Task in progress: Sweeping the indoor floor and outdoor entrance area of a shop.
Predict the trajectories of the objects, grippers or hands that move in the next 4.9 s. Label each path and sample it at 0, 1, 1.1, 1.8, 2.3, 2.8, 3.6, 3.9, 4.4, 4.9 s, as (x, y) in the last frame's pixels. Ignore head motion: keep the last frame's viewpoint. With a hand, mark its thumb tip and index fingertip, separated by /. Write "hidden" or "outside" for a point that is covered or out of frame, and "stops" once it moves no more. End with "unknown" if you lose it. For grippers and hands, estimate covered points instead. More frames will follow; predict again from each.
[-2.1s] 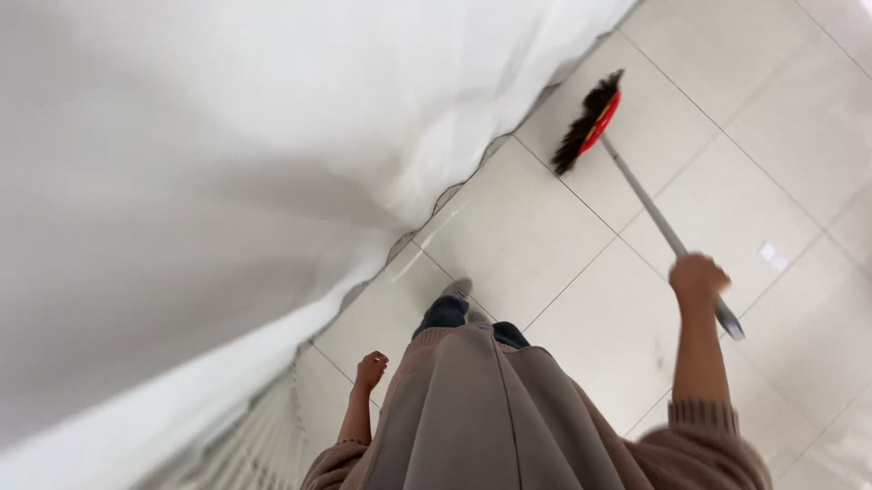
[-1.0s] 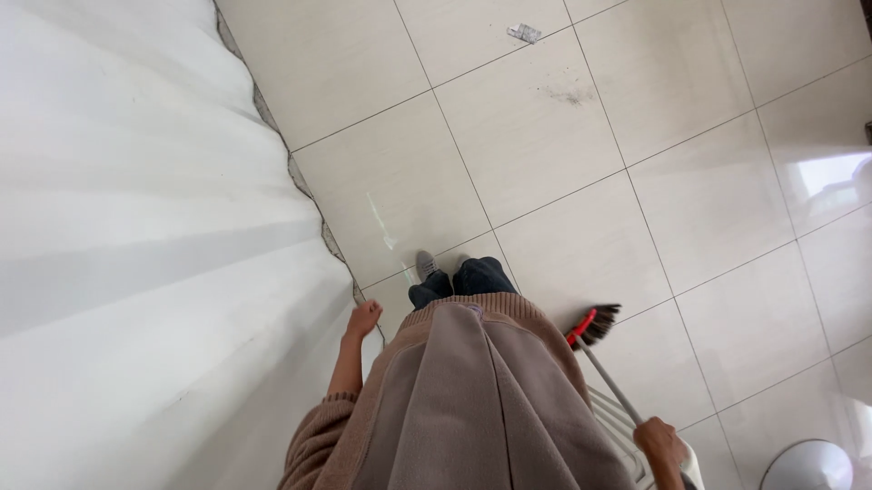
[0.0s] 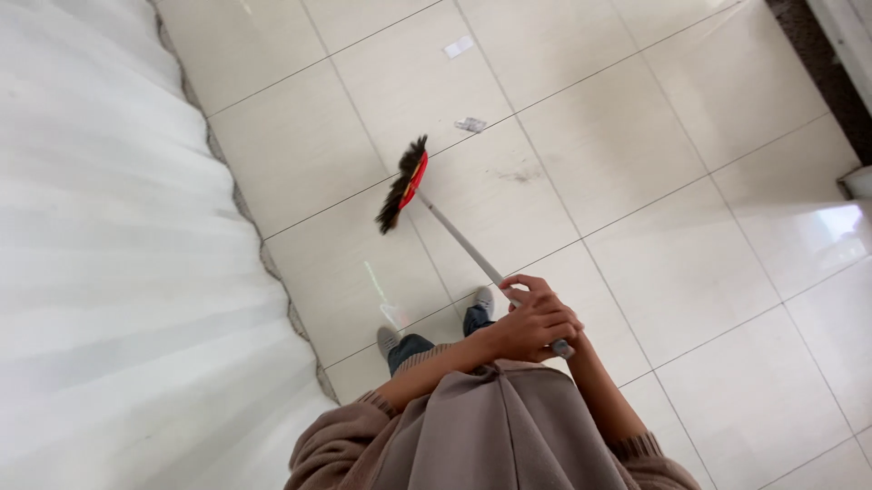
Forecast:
broom with red head and grey handle: (416, 189) (653, 278) (632, 224) outside (622, 92) outside (722, 279) (765, 168) (660, 20) outside
white paper scrap with pointed end and printed side: (470, 125) (470, 125) (470, 125) outside (352, 21) stops
rectangular white paper scrap: (458, 46) (458, 46) (458, 46) (458, 46) (458, 46) outside (457, 45) stops
left hand: (577, 352)/(572, 336) (612, 248)/(597, 256) (621, 211)/(598, 222) (624, 99)/(585, 118) (609, 127)/(583, 137) (599, 122)/(575, 140) (683, 205)/(666, 204) (741, 163)/(725, 162) (745, 146)/(741, 149) (836, 78)/(796, 90)
right hand: (513, 303)/(499, 283) (573, 265)/(577, 275) (561, 233)/(570, 242) (524, 95)/(532, 115) (561, 135)/(573, 155) (512, 111)/(516, 118) (637, 255)/(638, 258) (675, 186)/(675, 189) (632, 124)/(632, 126) (727, 141)/(737, 143)

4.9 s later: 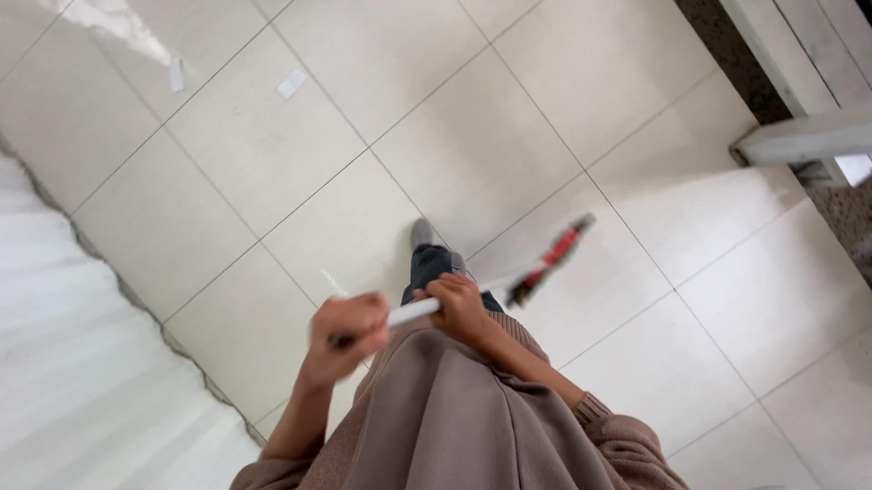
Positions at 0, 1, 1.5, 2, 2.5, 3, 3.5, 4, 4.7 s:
broom with red head and grey handle: (548, 260) (426, 18) (622, 25) (759, 250) (723, 34) outside (784, 91) (770, 18) outside
left hand: (395, 337)/(356, 355) (515, 148)/(503, 161) (488, 115)/(458, 144) (704, 194)/(684, 199) (737, 99)/(724, 128) (711, 25)/(682, 54) (703, 9)/(675, 24) (705, 8)/(688, 12) outside
right hand: (424, 298)/(429, 304) (435, 126)/(440, 134) (474, 132)/(490, 138) (649, 241)/(652, 243) (604, 128)/(607, 136) (549, 43)/(562, 46) (643, 127)/(648, 121) (648, 69)/(648, 81) (539, 4)/(548, 6)

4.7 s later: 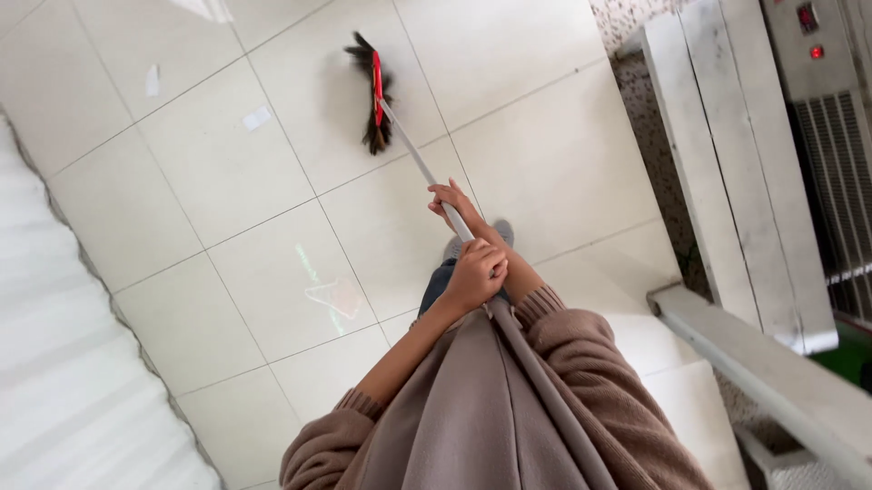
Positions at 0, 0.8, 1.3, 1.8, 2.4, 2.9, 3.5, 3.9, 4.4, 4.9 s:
broom with red head and grey handle: (380, 101) (652, 282) (557, 25) outside outside outside outside outside outside outside
left hand: (510, 258)/(492, 275) (533, 219)/(518, 232) (512, 107)/(481, 126) (405, 48)/(385, 86) (399, 72)/(381, 113) (384, 62)/(365, 106) outside/(453, 22) outside outside outside
right hand: (426, 206)/(436, 207) (546, 253)/(547, 250) (497, 99)/(504, 118) (350, 59)/(367, 65) (379, 111)/(405, 123) (314, 89)/(337, 93) (493, 52)/(507, 65) outside outside outside

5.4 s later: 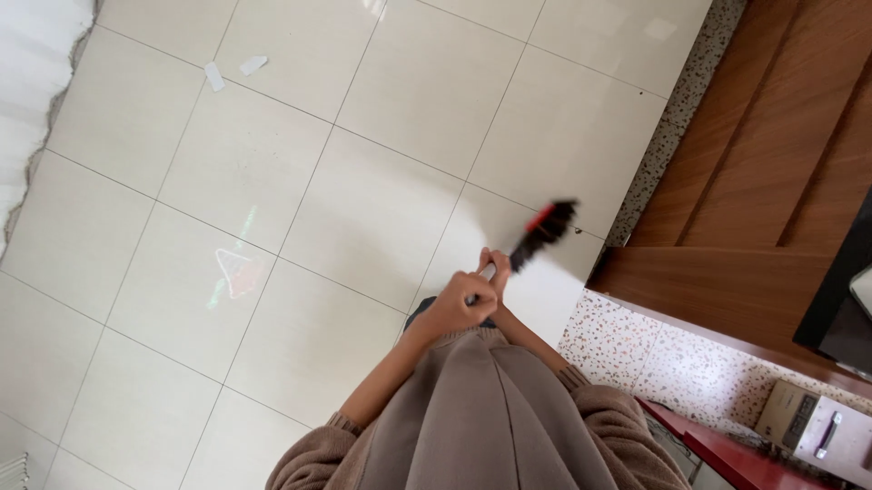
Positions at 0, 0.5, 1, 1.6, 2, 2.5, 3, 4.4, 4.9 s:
broom with red head and grey handle: (534, 229) (369, 182) (346, 408) (303, 196) (271, 163) (449, 251) (325, 79) (463, 62) outside
left hand: (495, 296)/(467, 311) (427, 311)/(402, 339) (400, 328)/(397, 355) (378, 286)/(365, 321) (267, 319)/(235, 345) (349, 216)/(330, 230) (369, 189)/(342, 207) (524, 130)/(508, 144) (499, 105)/(472, 130)
right hand: (476, 253)/(485, 255) (366, 266)/(379, 278) (363, 381)/(376, 372) (368, 269)/(373, 265) (306, 275)/(320, 266) (404, 253)/(404, 249) (347, 166)/(351, 166) (458, 138)/(464, 150) (423, 112)/(441, 123)

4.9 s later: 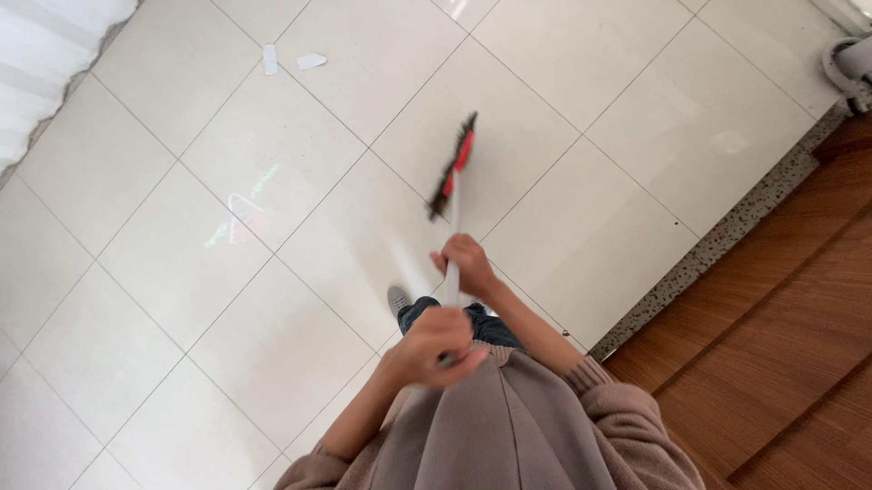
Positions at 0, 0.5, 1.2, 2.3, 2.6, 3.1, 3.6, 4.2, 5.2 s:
broom with red head and grey handle: (456, 166) (637, 347) (449, 111) (619, 236) (589, 121) (467, 11) (680, 176) (645, 78) outside
left hand: (485, 350)/(450, 361) (520, 279)/(488, 286) (489, 202)/(461, 229) (548, 190)/(526, 199) (505, 161)/(477, 174) (565, 136)/(533, 155) (510, 127)/(504, 147) (564, 88)/(535, 115) outside/(501, 34)
right hand: (432, 251)/(447, 265) (534, 302)/(537, 303) (441, 176)/(447, 195) (542, 236)/(549, 241) (495, 175)/(502, 175) (464, 140)/(477, 138) (535, 195)/(539, 187) (546, 136)/(548, 134) (502, 54)/(507, 55)

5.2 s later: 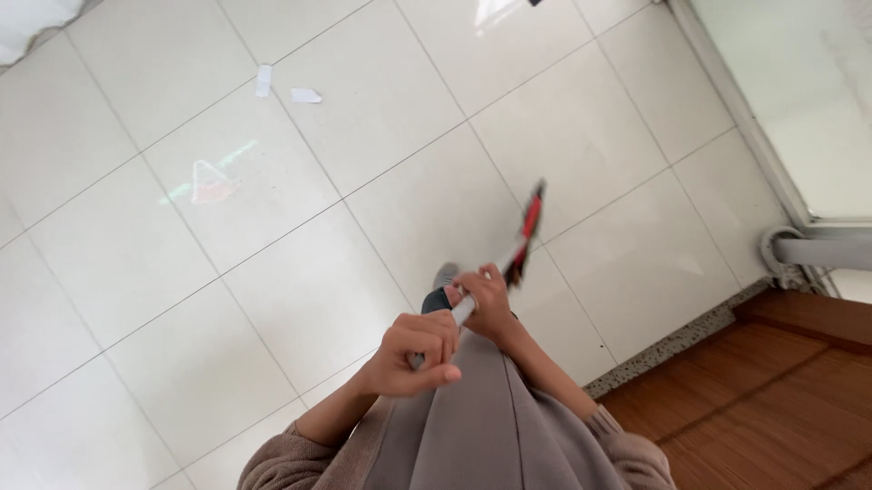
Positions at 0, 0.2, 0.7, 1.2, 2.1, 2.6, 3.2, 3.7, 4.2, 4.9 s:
broom with red head and grey handle: (527, 237) (593, 331) (630, 329) (552, 191) (721, 375) (735, 275) (615, 74) (832, 264) (819, 265) (719, 81)
left hand: (469, 374)/(418, 378) (514, 286)/(486, 307) (597, 297)/(570, 305) (622, 314)/(597, 333) (611, 318)/(585, 325) (652, 296)/(632, 297) (703, 233)/(672, 239) (770, 256)/(737, 243) (731, 241)/(725, 228) (784, 221)/(768, 227)
right hand: (449, 285)/(453, 286) (509, 302)/(508, 293) (562, 291)/(565, 301) (510, 256)/(516, 255) (581, 329)/(585, 320) (622, 266)/(618, 280) (562, 172)/(564, 184) (675, 257)/(682, 258) (684, 231)/(685, 246) (654, 166)/(652, 174)

